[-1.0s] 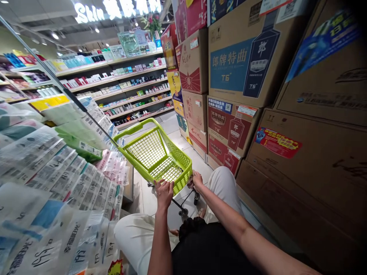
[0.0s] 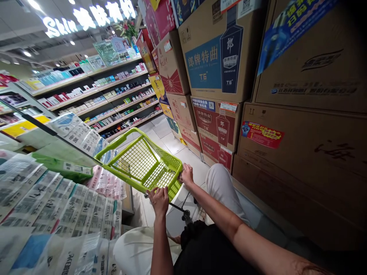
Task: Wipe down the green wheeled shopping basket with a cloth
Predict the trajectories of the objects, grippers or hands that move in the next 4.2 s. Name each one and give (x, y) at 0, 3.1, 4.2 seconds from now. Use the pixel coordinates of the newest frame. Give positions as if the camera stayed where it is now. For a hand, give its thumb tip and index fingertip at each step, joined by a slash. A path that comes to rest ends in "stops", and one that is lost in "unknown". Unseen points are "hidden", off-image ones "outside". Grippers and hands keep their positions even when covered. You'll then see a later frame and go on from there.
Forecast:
green wheeled shopping basket: (146, 169) (144, 180) (139, 184)
pinkish cleaning cloth: (181, 176) (191, 180) (190, 172)
left hand: (166, 187)/(168, 194) (174, 185)/(175, 187) (173, 184)/(176, 185)
right hand: (180, 171)/(178, 162) (190, 174)/(186, 169) (188, 180)/(184, 172)

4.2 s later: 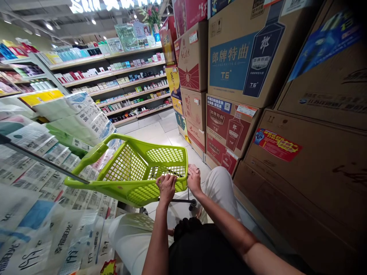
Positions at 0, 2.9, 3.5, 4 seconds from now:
pinkish cleaning cloth: (192, 169) hidden (185, 147) (189, 159)
left hand: (175, 177)/(177, 179) (170, 172)/(168, 175) (169, 177)/(168, 179) (169, 172)/(168, 173)

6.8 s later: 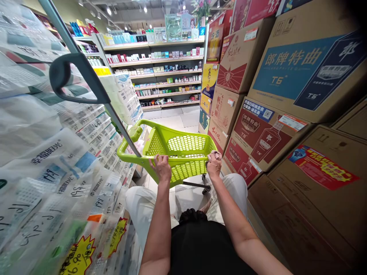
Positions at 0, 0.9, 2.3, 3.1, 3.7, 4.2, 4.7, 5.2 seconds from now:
green wheeled shopping basket: (174, 154) (173, 153) (180, 151) (179, 149) stops
pinkish cleaning cloth: (214, 157) (188, 157) (179, 153) (184, 158) (181, 163) (187, 162) stops
left hand: (166, 158)/(169, 157) (152, 157)/(151, 156) (153, 158)/(150, 154) (161, 152)/(157, 151) (160, 155)/(158, 153) (159, 154)/(156, 150) (175, 152)/(176, 151) (172, 152)/(175, 155)
right hand: (209, 158)/(205, 154) (184, 164)/(182, 156) (176, 158)/(173, 152) (181, 162)/(180, 158) (177, 166)/(177, 160) (180, 163)/(180, 157) (186, 160)/(186, 155) (188, 162)/(188, 156)

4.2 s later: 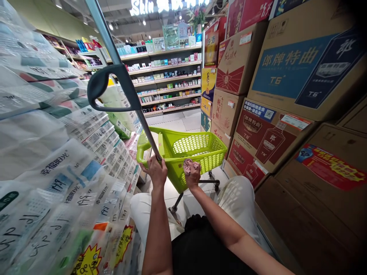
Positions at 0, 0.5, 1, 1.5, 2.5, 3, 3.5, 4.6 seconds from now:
pinkish cleaning cloth: (190, 167) (193, 164) (191, 164) (199, 161) (222, 154) (216, 159) (215, 157) hidden
left hand: (162, 160)/(159, 156) (178, 156)/(179, 156) (175, 157)/(178, 160) (181, 150)/(183, 159) (183, 149)/(185, 157) (184, 151)/(186, 158) (186, 153)/(186, 158) (189, 158)/(188, 161)
right hand: (183, 168)/(183, 162) (189, 165)/(189, 159) (191, 166)/(191, 160) (199, 163)/(197, 157) (220, 155)/(224, 150) (215, 155)/(219, 150) (212, 154)/(217, 150) unknown

